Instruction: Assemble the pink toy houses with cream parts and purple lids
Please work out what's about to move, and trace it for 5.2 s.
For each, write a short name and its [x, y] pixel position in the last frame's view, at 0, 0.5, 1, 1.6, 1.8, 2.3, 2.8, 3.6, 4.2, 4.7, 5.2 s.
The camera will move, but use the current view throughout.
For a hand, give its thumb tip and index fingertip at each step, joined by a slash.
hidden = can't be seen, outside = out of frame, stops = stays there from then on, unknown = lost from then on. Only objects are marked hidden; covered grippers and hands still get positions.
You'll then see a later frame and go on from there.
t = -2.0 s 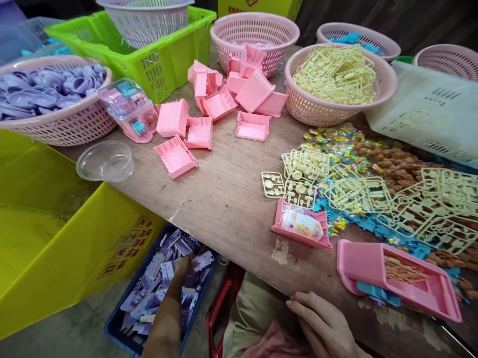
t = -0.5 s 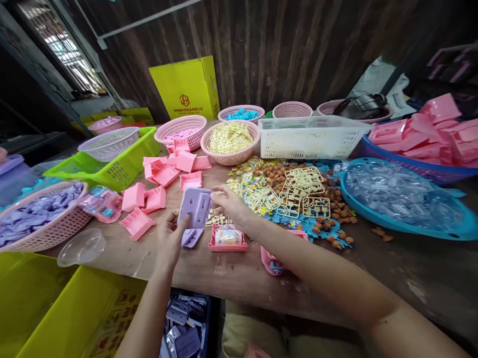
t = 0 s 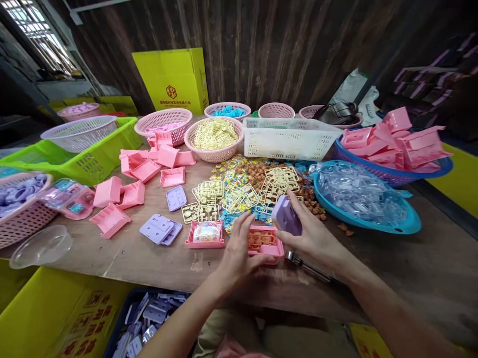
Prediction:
pink toy house with cream parts: [263, 246] [262, 253] [263, 246] [263, 248] [262, 247] [264, 247] [262, 246] [260, 248] [258, 257] [260, 256] [281, 260]
purple lid: [286, 216] [257, 239] [276, 216] [269, 224] [272, 227] [275, 223] [276, 226] [266, 231] [260, 241] [264, 243] [290, 240]
left hand: [270, 254]/[257, 218] [263, 256]/[241, 218] [263, 259]/[244, 223] [262, 260]/[244, 223] [263, 260]/[245, 224] [265, 262]/[244, 224] [255, 254]/[242, 224] [252, 253]/[243, 225] [249, 243]/[248, 225] [248, 242]/[248, 225] [270, 251]/[261, 222]
right hand: [273, 232]/[280, 192] [259, 255]/[242, 225] [274, 226]/[267, 205] [263, 238]/[257, 211] [266, 240]/[258, 213] [268, 235]/[262, 211] [274, 234]/[267, 212] [263, 245]/[256, 217] [258, 258]/[248, 227] [270, 267]/[261, 227] [301, 274]/[288, 231]

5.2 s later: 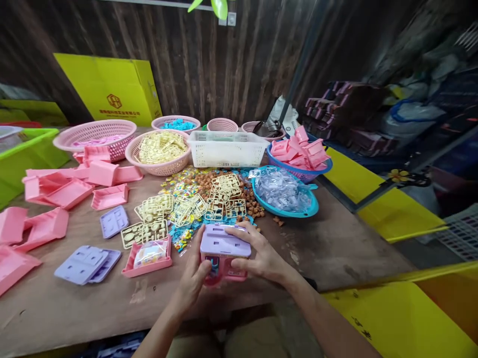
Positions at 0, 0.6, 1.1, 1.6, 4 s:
pink toy house with cream parts: [224, 262] [316, 248] [341, 215] [340, 200] hidden
purple lid: [226, 241] [324, 229] [348, 205] [348, 192] [344, 193]
left hand: [207, 255]/[204, 229] [244, 251]/[236, 227] [230, 262]/[228, 243] [228, 265]/[230, 248] [223, 233]/[224, 225]
right hand: [231, 269]/[224, 232] [332, 239]/[322, 224] [346, 215]/[353, 205] [340, 205]/[349, 196] [285, 167]/[276, 169]

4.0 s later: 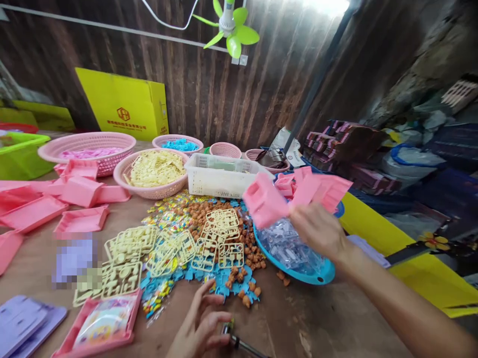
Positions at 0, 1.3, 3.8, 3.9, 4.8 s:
large pink house front half: [317, 193] [177, 352] outside [212, 356] [240, 327]
pink house half with recess: [265, 202] outside hidden hidden [143, 339]
left hand: [207, 305]/[211, 283] outside/[158, 336] unknown
right hand: [295, 221]/[284, 219] [208, 350]/outside [243, 354]/[198, 326] [240, 348]/[196, 327] [260, 317]/[231, 309]

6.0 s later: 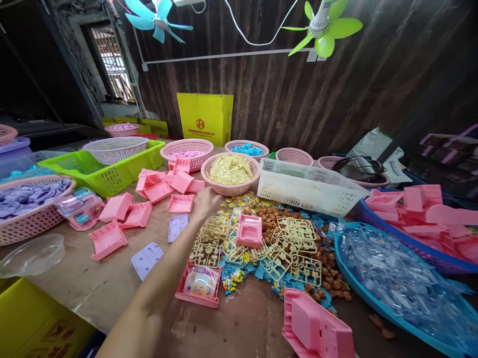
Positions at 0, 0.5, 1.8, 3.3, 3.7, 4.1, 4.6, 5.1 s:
large pink house front half: hidden [330, 332] outside outside outside outside [300, 347] [286, 335]
pink house back panel: [181, 204] [206, 195] hidden [268, 354] [276, 355] [277, 355] [274, 345] [269, 325]
left hand: [223, 202]/[217, 193] [201, 206]/[203, 209] unknown

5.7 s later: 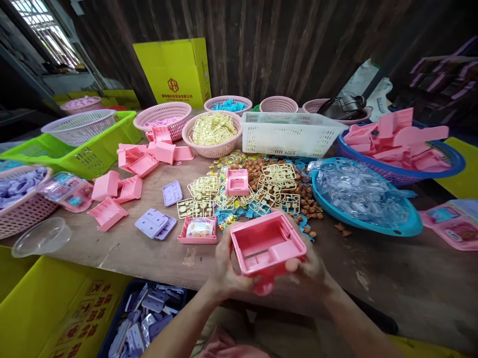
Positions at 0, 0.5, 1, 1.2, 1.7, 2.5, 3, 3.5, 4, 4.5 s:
large pink house front half: [270, 257] [261, 264] [245, 265] [247, 262] [249, 255] [254, 256] [254, 255] [240, 267] stops
pink house back panel: [261, 232] [256, 240] [243, 241] [243, 239] [244, 268] [252, 274] [255, 274] [235, 282] hidden hidden
small black-handled hammer: [355, 301] [355, 301] [355, 301] [355, 301] [324, 276] [325, 280] [335, 297] [336, 290] [318, 279] [326, 303]
left hand: [267, 282]/[247, 227] [248, 284]/[244, 229] [221, 268]/[234, 234] [222, 248]/[236, 241] [252, 232]/[240, 247] [249, 246]/[243, 224] [251, 245]/[243, 225] [248, 261]/[267, 240] [223, 286]/[245, 237] [229, 286]/[238, 247]
right hand: [297, 269]/[273, 209] [273, 279]/[271, 221] [249, 273]/[261, 232] [260, 272]/[268, 228] [311, 266]/[305, 271] [308, 269]/[290, 256] [311, 290]/[290, 267] [318, 277]/[298, 260] [293, 269]/[276, 254] [288, 293]/[271, 280]

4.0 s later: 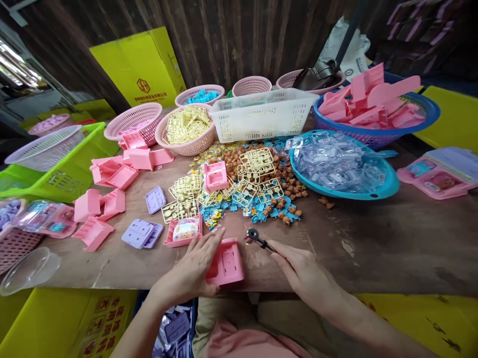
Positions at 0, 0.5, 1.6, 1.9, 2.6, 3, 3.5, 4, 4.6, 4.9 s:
large pink house front half: [226, 263] [227, 262] [228, 235] [233, 236] [222, 244] [223, 252] [233, 247] [234, 246] [235, 249] [220, 257]
pink house back panel: hidden hidden [238, 248] [242, 248] [231, 247] [223, 269] [235, 265] [236, 264] [238, 266] [220, 272]
small black-handled hammer: [291, 261] [299, 282] [407, 273] [404, 276] [390, 278] [398, 276] [320, 280] [299, 279] [298, 267] hidden
left hand: [212, 281]/[226, 231] [218, 280]/[223, 240] [212, 234]/[220, 226] [212, 230]/[231, 232] [201, 239]/[221, 240] [219, 234]/[216, 244] [230, 240]/[224, 223] [228, 237]/[223, 221] [228, 244]/[223, 222] [212, 263]/[209, 248]
right hand: [274, 253]/[258, 241] [269, 278]/[254, 268] [365, 248]/[357, 235] [334, 238]/[332, 222] [222, 262]/[226, 220] [339, 240]/[341, 230] [307, 265]/[293, 259] [293, 267]/[271, 243] [286, 248]/[271, 230] unknown

